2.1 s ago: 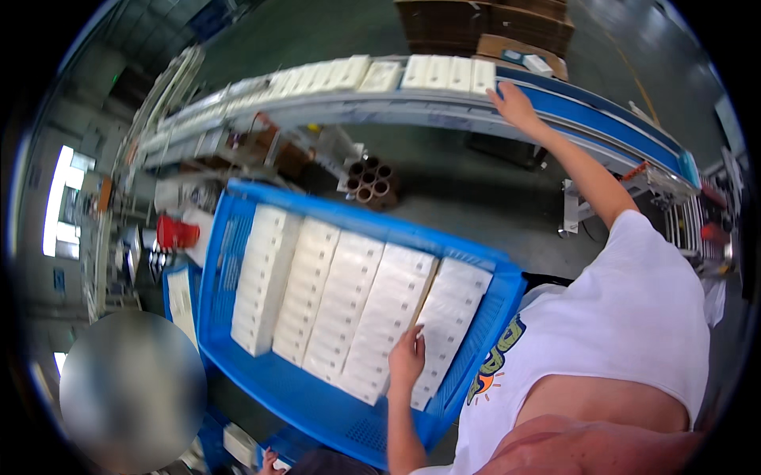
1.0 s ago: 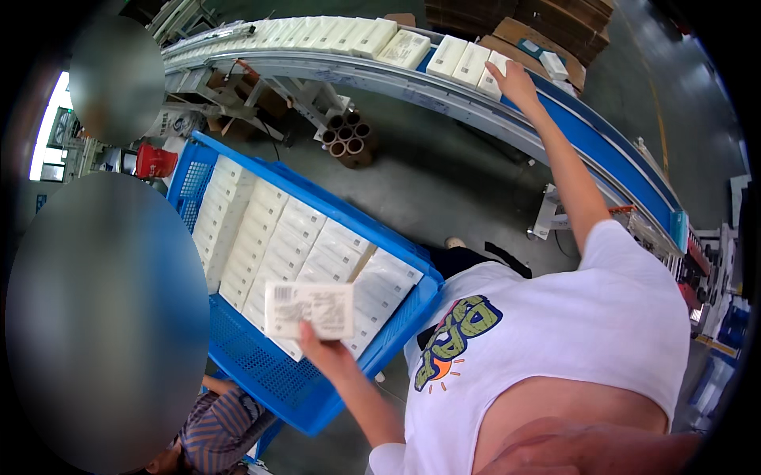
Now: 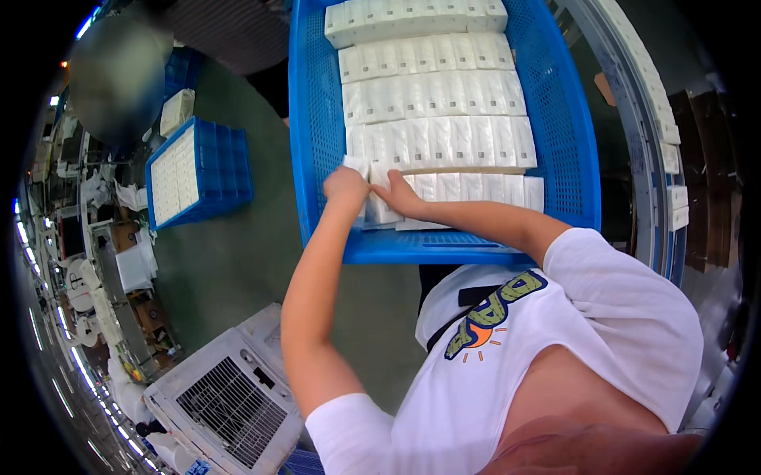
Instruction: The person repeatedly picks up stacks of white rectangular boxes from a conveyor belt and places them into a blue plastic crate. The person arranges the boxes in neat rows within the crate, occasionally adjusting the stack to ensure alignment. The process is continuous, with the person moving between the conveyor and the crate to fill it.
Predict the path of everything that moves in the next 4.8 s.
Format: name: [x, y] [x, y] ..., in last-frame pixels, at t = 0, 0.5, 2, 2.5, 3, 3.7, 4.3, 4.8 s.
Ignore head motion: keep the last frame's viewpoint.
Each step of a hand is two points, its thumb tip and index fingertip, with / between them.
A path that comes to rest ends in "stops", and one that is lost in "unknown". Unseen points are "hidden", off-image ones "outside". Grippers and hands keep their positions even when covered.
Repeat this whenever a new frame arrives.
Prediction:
row of white boxes: [635, 77] [635, 77] [635, 77] [620, 198] [617, 176] [636, 209] [635, 223] [652, 247]
left hand: [370, 189]/[344, 178] [374, 213]/[372, 210] [668, 207]/[670, 199] [681, 194]/[688, 190] [640, 98]/[639, 89] [655, 140]/[656, 136] [661, 159]/[652, 149] [670, 189]/[666, 173]
right hand: [373, 186]/[385, 178] [378, 212]/[385, 206] [667, 265]/[660, 270] [666, 256]/[659, 258] [661, 262]/[654, 267] [664, 291]/[658, 296] [662, 299]/[654, 307] [658, 316]/[656, 319]

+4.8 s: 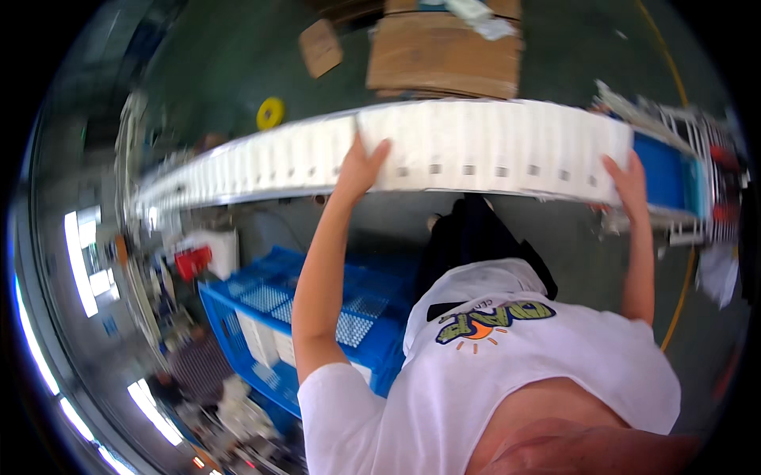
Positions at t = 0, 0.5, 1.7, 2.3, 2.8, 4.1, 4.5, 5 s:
row of white boxes: [493, 147] [273, 259] [273, 335] [267, 343] stops
row of white boxes: [285, 158] [285, 158] [285, 158] [285, 158] [285, 158] [469, 143] [409, 160] [240, 358]
left hand: [387, 143]/[371, 128] [237, 306]/[218, 296] [291, 358]/[284, 361] [270, 336]/[259, 328] [294, 160]/[285, 162] [363, 140]/[357, 139] [296, 168]/[292, 159] [251, 402]/[249, 390]
right hand: [606, 158]/[614, 147] [486, 97]/[519, 23] [265, 301]/[271, 296] [321, 334]/[325, 329] [574, 165]/[583, 177] [566, 150]/[577, 140] [602, 143]/[614, 129] [230, 369]/[216, 344]

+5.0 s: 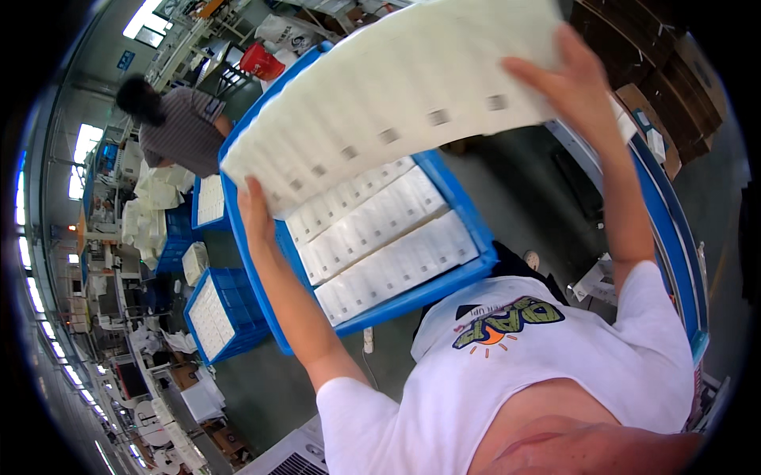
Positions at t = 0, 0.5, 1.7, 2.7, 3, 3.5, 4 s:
row of white boxes: [398, 95] [332, 185] [318, 190] [362, 175] hidden hidden hidden
row of white boxes: [527, 46] [527, 46] [527, 46] [527, 46] [623, 164] [658, 179] [637, 185]
left hand: [248, 177]/[252, 167] [288, 217]/[285, 221] [301, 207]/[294, 196] [549, 63]/[535, 58] [576, 73]/[565, 83] [561, 71]/[554, 62] [599, 97]/[581, 94]
right hand: [508, 65]/[528, 43] [381, 146]/[398, 134] [368, 158]/[379, 149] [683, 240]/[683, 254] [689, 231]/[685, 240] [691, 251]/[689, 257] [694, 258]/[692, 268]

